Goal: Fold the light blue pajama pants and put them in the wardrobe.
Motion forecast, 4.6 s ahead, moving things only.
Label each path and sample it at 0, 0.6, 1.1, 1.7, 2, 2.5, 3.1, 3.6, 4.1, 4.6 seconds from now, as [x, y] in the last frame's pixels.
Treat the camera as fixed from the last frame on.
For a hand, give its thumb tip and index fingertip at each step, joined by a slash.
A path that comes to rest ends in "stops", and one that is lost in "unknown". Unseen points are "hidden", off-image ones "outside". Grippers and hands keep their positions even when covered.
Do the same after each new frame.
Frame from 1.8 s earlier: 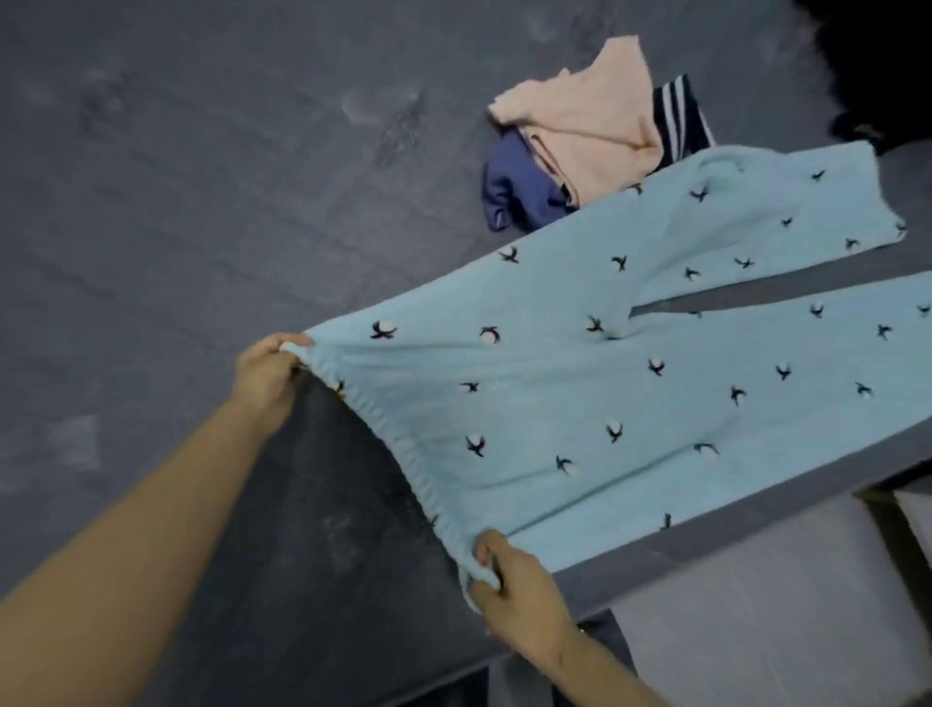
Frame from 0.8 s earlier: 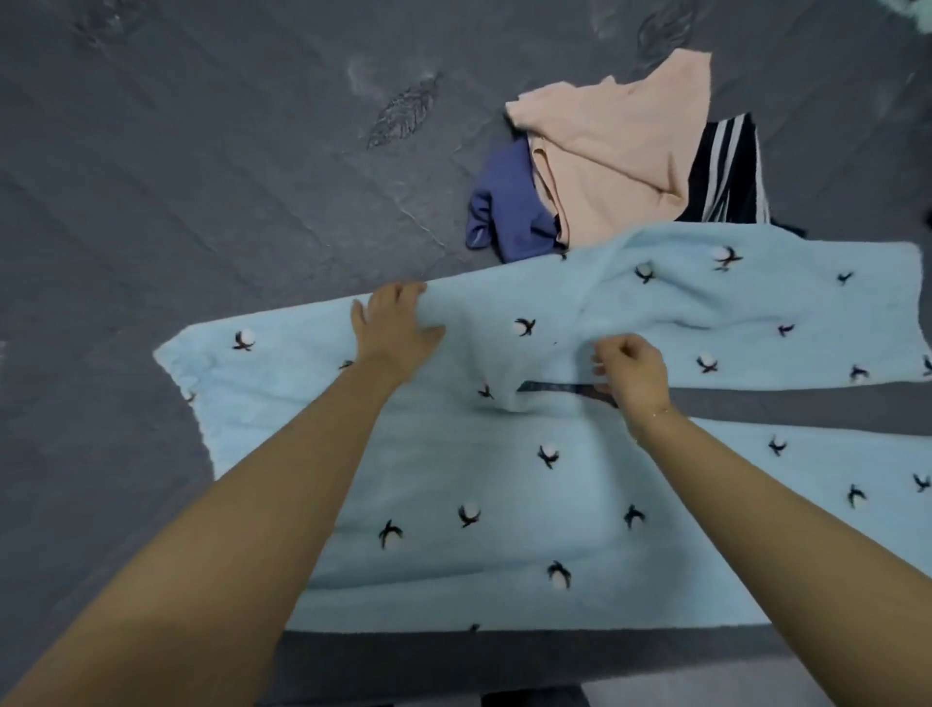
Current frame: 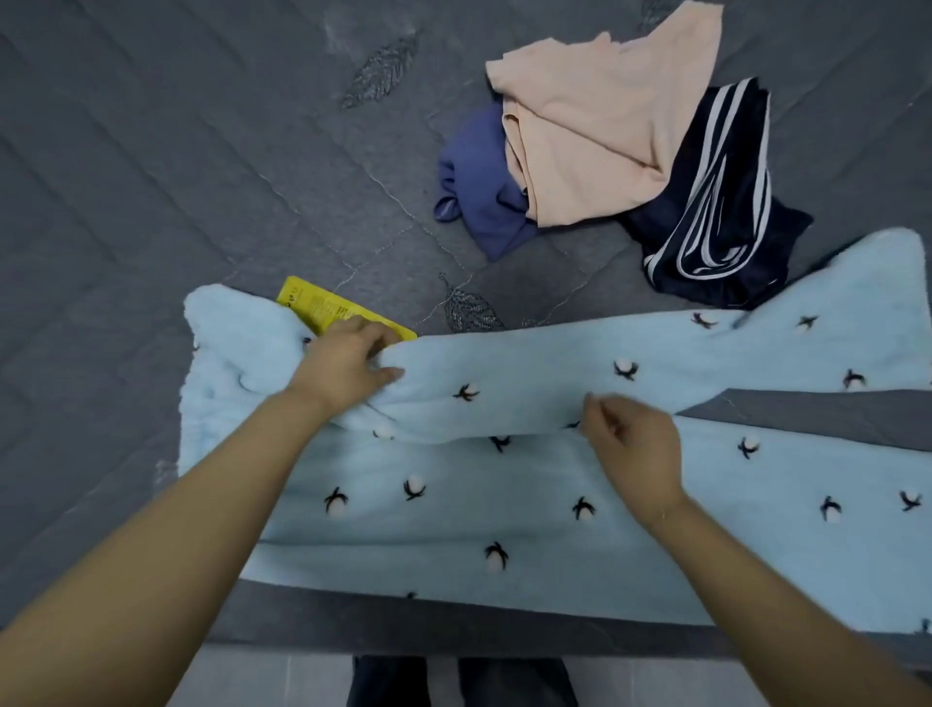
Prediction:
light blue patterned pajama pants: [539, 445] [528, 437] [489, 494] [481, 521] [450, 548] [536, 540] [580, 522] [701, 554] [645, 549] [678, 541]
left hand: [397, 370]/[390, 346] [343, 326]/[339, 310] [278, 478]/[296, 448] [226, 438]/[212, 472] [160, 494]/[192, 475] [250, 577]/[255, 570] [760, 441]/[697, 420] [861, 534]/[882, 516] [825, 555]/[830, 551] [929, 561]/outside
right hand: [592, 398]/[606, 444] [580, 305]/[585, 296] [598, 463]/[624, 439] [509, 561]/[572, 603] [573, 582]/[591, 554] [587, 626]/[595, 624] [903, 568]/[881, 546] outside [845, 465]/[855, 479] outside

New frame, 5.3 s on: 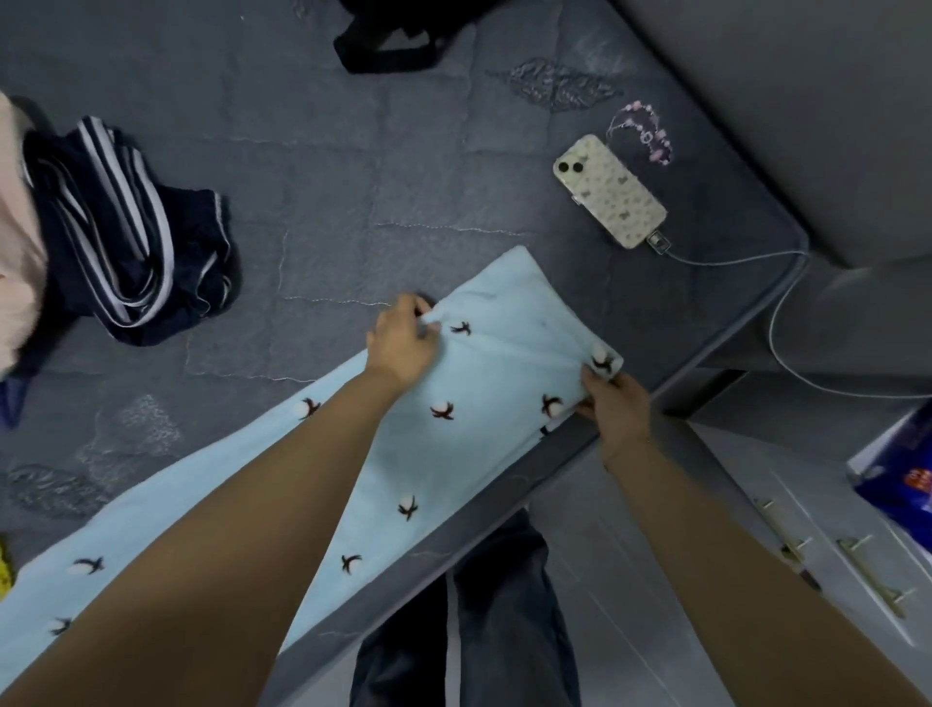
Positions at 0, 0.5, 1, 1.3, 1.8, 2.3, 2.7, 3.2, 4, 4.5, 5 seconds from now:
light blue patterned pajama pants: [233, 488] [411, 504] [229, 591] outside outside outside [89, 654] [134, 631] outside hidden hidden
left hand: [436, 323]/[429, 316] [525, 296]/[501, 279] [323, 403]/[342, 315] outside outside outside [129, 694]/[135, 648] [59, 687]/[40, 677] unknown
right hand: [584, 369]/[586, 366] [585, 369]/[594, 371] [433, 503]/[430, 500] outside outside [119, 654]/[122, 646] [144, 576]/[166, 583] [159, 603]/[195, 554] outside unknown

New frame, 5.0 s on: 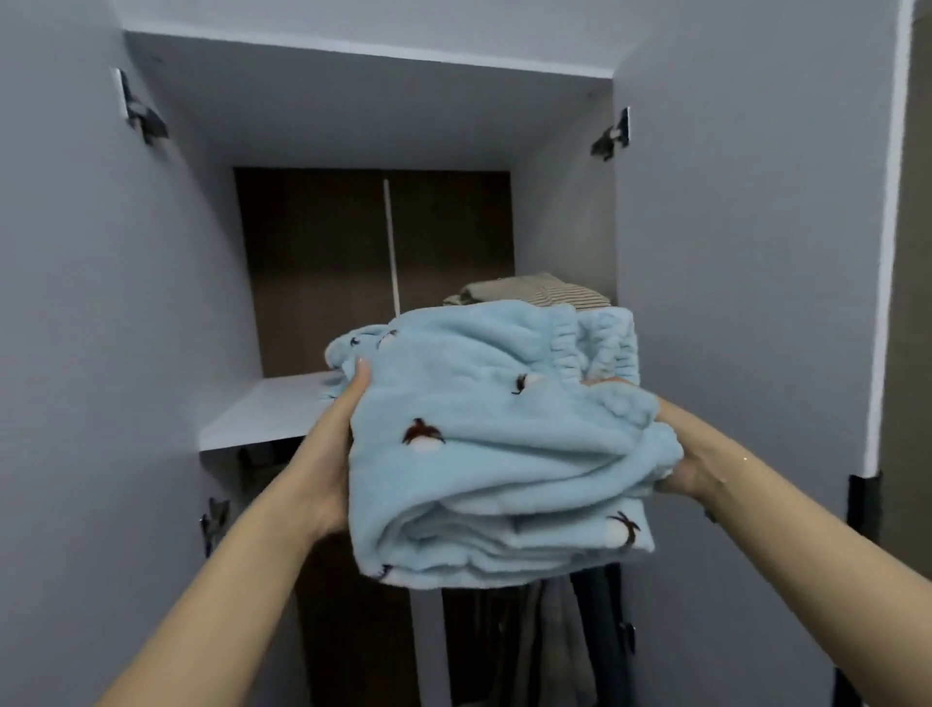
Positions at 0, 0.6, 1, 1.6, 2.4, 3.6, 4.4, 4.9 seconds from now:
light blue patterned pajama pants: [502, 445] [375, 258] [371, 303] [373, 312] [416, 316] [401, 322] [385, 324] [385, 324]
left hand: [374, 352]/[440, 385] [377, 278]/[359, 279] [388, 305]/[374, 308] [273, 317]/[312, 334] [339, 278]/[336, 278] [362, 320]/[375, 327] [389, 384]/[378, 349] [629, 528]/[636, 471]
right hand: [615, 415]/[590, 420] [462, 232]/[447, 250] [420, 281]/[435, 297] [415, 292]/[410, 291] [433, 269]/[444, 259] [453, 326]/[459, 316] [452, 399]/[450, 368] [698, 565]/[716, 502]

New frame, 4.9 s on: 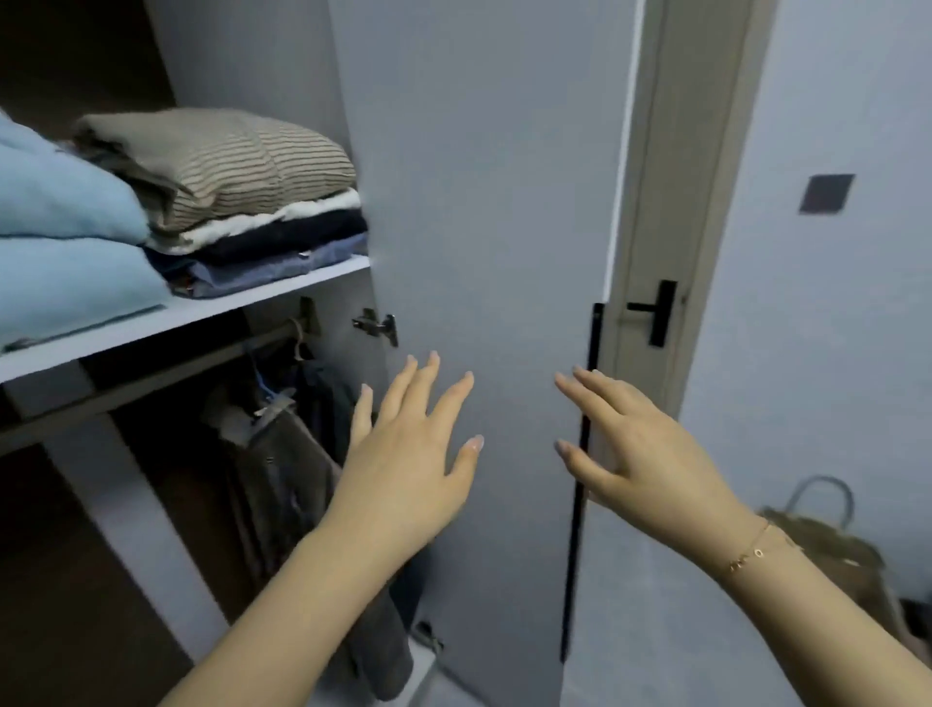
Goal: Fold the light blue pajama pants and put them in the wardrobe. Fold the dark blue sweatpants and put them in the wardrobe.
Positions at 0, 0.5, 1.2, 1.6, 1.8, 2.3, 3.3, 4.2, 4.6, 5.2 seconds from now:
left hand: [477, 429]/[468, 359] outside unknown
right hand: [555, 440]/[553, 368] outside unknown

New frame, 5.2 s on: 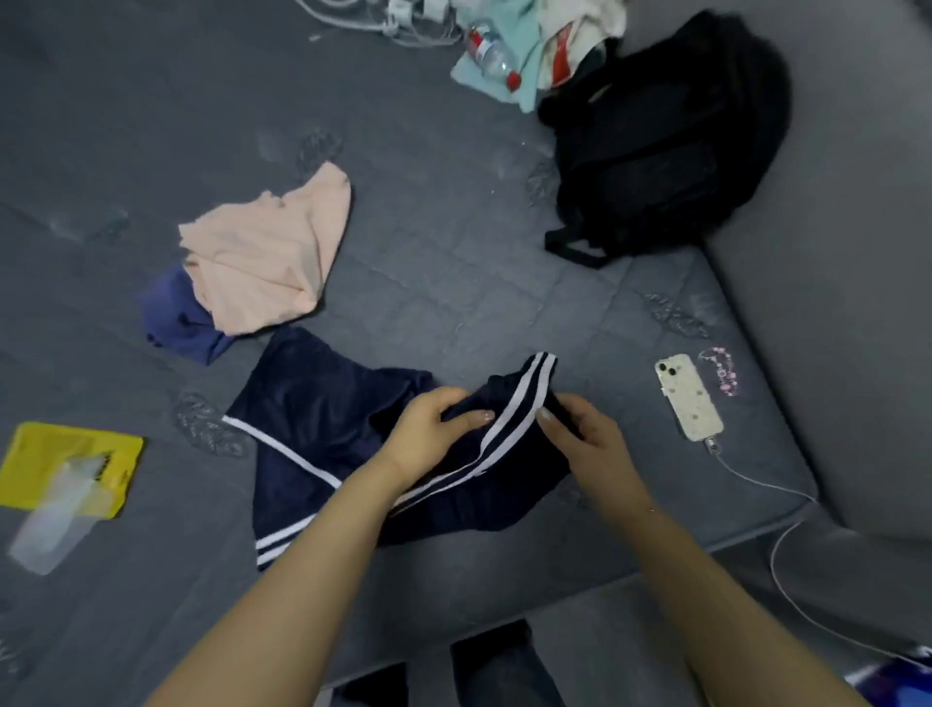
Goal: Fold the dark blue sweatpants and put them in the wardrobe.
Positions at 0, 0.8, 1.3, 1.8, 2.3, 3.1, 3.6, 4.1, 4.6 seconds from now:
dark blue sweatpants with white stripes: [386, 430] hidden hidden hidden outside [258, 515] [230, 533] [241, 543] [217, 568]

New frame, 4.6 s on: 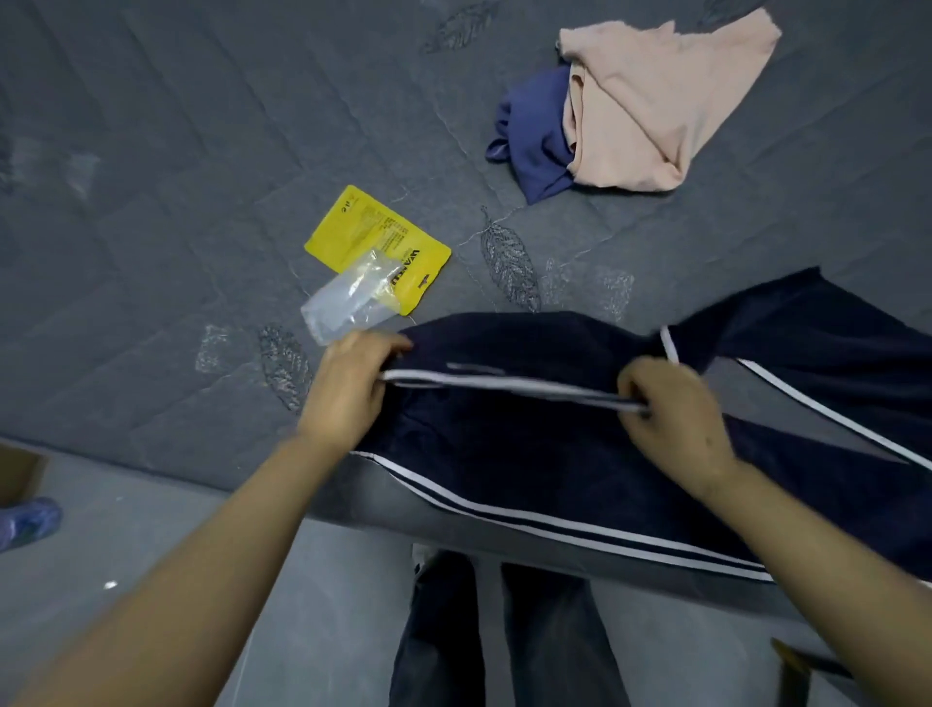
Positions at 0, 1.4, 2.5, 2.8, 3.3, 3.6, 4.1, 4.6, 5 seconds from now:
dark blue sweatpants with white stripes: [626, 445] [795, 500] [768, 477] [797, 474] [840, 476] [897, 479] [811, 526] [594, 444] [532, 441]
left hand: [364, 384]/[402, 347] [883, 433]/[878, 444] [867, 500]/[871, 478] [870, 495]/[872, 474] outside outside [746, 396]/[762, 410] [505, 410]/[508, 411] [383, 394]/[371, 393]
right hand: [635, 406]/[631, 398] outside outside outside outside outside [866, 498]/[912, 487] [549, 510]/[538, 472] [605, 485]/[610, 436]

